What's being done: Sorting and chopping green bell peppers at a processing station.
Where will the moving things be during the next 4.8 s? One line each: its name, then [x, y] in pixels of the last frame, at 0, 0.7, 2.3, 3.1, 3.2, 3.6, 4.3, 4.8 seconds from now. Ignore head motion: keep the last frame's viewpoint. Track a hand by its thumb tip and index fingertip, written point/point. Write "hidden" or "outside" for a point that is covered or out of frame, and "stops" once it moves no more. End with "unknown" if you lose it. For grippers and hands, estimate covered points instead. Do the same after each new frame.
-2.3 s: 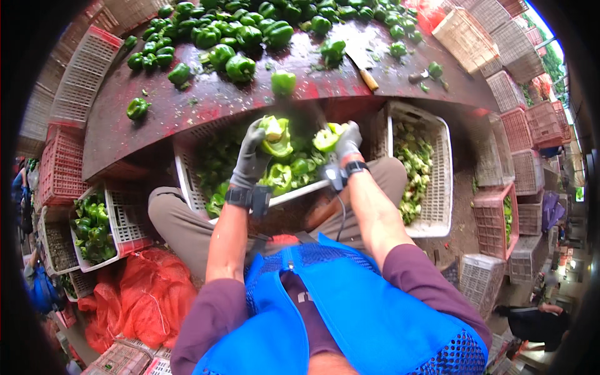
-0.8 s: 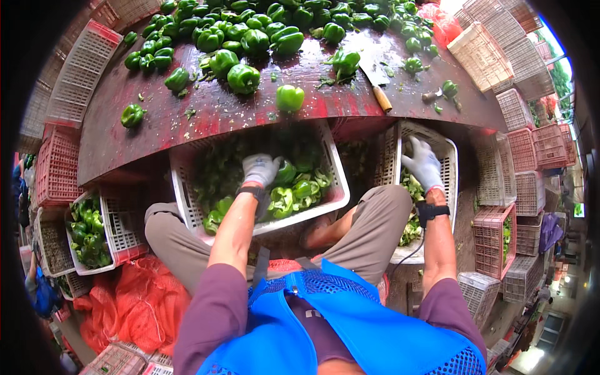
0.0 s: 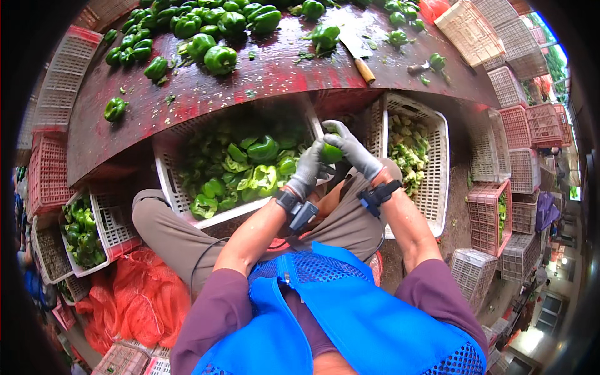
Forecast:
light green bell pepper: [330, 152] [325, 144] [286, 128] [252, 129] [233, 134] hidden hidden hidden
green bell pepper: [324, 37] [324, 37] [324, 37] [324, 37] [324, 37] [331, 35] [323, 123] [324, 152]
left hand: [318, 137]/[327, 147] [324, 137]/[316, 145] [291, 133]/[284, 124] [259, 134]/[247, 125] [247, 136]/[234, 125] [256, 144]/[243, 147] [300, 127]/[302, 125] [332, 152]/[326, 154]
right hand: [323, 137]/[322, 125] [326, 123]/[326, 129] [287, 145]/[288, 144] [338, 122]/[340, 114] [384, 123]/[391, 113] [340, 36]/[352, 29] [327, 125]/[322, 96] [335, 137]/[333, 138]

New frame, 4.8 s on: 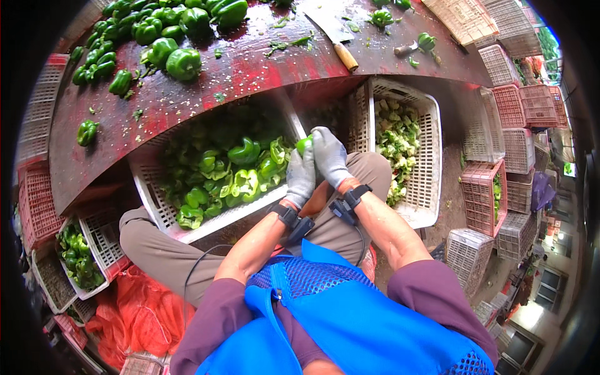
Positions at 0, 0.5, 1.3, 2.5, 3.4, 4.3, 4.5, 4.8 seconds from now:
green bell pepper: [306, 146] [288, 141] [249, 157] hidden hidden hidden hidden hidden
round green bell pepper: [184, 64] [184, 64] [184, 64] [182, 60] [301, 146] [272, 143] [272, 140] [251, 151]
left hand: [313, 148]/[308, 148] [294, 138]/[299, 138] [250, 146]/[259, 143] [192, 66]/[168, 52] [310, 145]/[293, 135] [264, 140]/[266, 133] [236, 140]/[229, 134] [237, 137]/[247, 128]
right hand: [315, 133]/[313, 132] [301, 123]/[299, 125] [261, 173]/[260, 161] [345, 113]/[349, 97] [312, 130]/[309, 134] [295, 109]/[279, 119] [279, 105]/[264, 117] [249, 110]/[241, 121]

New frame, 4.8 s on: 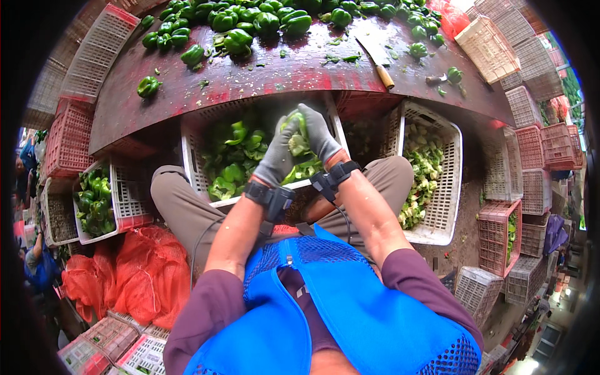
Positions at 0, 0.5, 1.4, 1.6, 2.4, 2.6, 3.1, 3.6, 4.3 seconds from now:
green bell pepper with stem: [340, 18] [340, 18] [340, 18] [340, 18] [299, 47] [321, 96] [334, 144] [326, 139] [299, 147]
left hand: [288, 120]/[297, 116] [305, 128]/[296, 117] [284, 142]/[271, 125] [282, 147]/[271, 134] [281, 137]/[268, 126] [299, 106]/[298, 103] [340, 147]/[333, 145] [331, 133]/[325, 129] [295, 123]/[307, 126]
right hand: [301, 104]/[293, 112] [306, 130]/[310, 132] [411, 127]/[421, 112] [426, 127]/[444, 114] [296, 46]/[302, 38] [321, 90]/[317, 83] [340, 130]/[342, 132] [332, 122]/[333, 124] [312, 135]/[312, 127]

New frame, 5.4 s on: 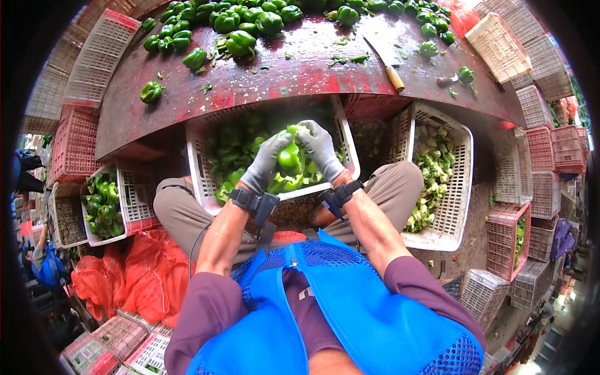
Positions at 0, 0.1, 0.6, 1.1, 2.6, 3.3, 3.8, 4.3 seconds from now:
green bell pepper with stem: [291, 152] [287, 158] [229, 133] hidden hidden hidden hidden hidden
green bell pepper: [240, 44] [240, 44] [240, 44] [240, 44] [353, 142] [310, 137] [254, 146] [275, 153]
left hand: [287, 136]/[295, 133] [283, 137]/[292, 135] [233, 130]/[221, 130] [231, 132]/[228, 131] [350, 134]/[346, 139] [303, 137]/[304, 125] [249, 130]/[260, 123] [268, 138]/[274, 134]
right hand: [295, 133]/[294, 129] [291, 134]/[290, 131] [404, 126]/[414, 111] [305, 64]/[310, 42] [364, 121]/[361, 130] [338, 111]/[318, 115] [286, 123]/[286, 102] [288, 153]/[273, 138]

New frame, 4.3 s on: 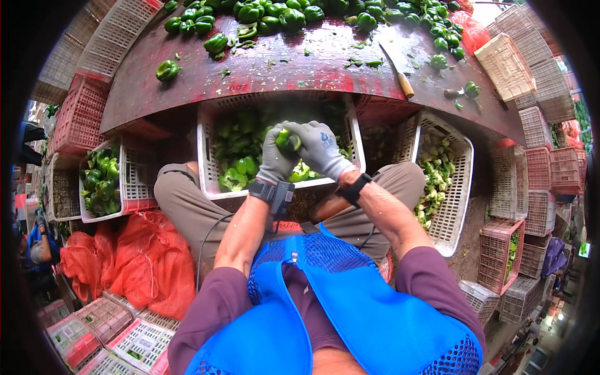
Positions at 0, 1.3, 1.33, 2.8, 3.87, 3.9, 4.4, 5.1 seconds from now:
green pepper scraps: [247, 32] [241, 34] [251, 32] [292, 123] hidden hidden hidden hidden
left hand: [279, 126]/[286, 123] [251, 39]/[247, 34] [257, 37]/[254, 33] [292, 129]/[292, 105] [256, 43]/[240, 37] [256, 44]/[243, 39] [358, 84]/[348, 72] [310, 18]/[297, 11]
right hand: [298, 142]/[285, 126] [381, 124]/[378, 111] [372, 123]/[369, 110] [296, 130]/[297, 116] [349, 129]/[348, 117] [348, 128]/[347, 116] [331, 137]/[331, 133] [335, 151]/[334, 145]

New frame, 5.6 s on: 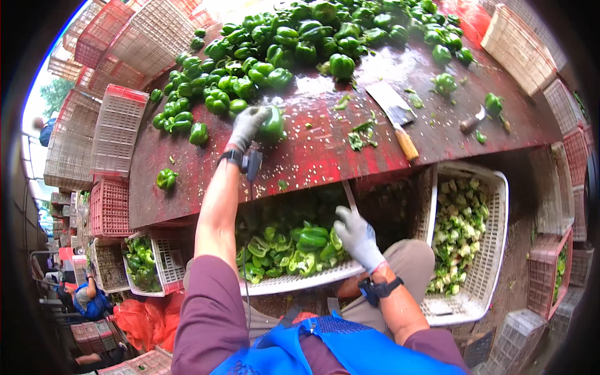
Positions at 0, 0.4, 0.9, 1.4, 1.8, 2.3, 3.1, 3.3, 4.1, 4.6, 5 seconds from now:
large green bell pepper: [269, 124] [362, 221] [365, 207] [345, 234] [291, 236] [311, 245] hidden hidden hidden hidden hidden
small green bell pepper: [238, 107] [238, 107] [238, 107] [238, 107] [238, 107] [238, 107] [238, 107] [238, 107] [253, 182] [275, 239] [270, 251]
left hand: [279, 111]/[272, 112] [365, 217]/[356, 211] [369, 216]/[364, 210] [343, 228]/[349, 220] [280, 222]/[301, 219] [315, 264]/[323, 237] [279, 210]/[271, 190] [265, 127]/[253, 116] [259, 179]/[271, 161] [288, 237]/[277, 221] [283, 248]/[283, 239]
right hand: [345, 224]/[347, 211] [373, 210]/[372, 206] [364, 208]/[371, 205] [354, 215]/[356, 213] [330, 228]/[337, 211] [314, 251]/[322, 238] [432, 209]/[440, 197] [411, 208]/[415, 188] [294, 187]/[299, 158] [285, 229]/[282, 205] [291, 242]/[276, 222]

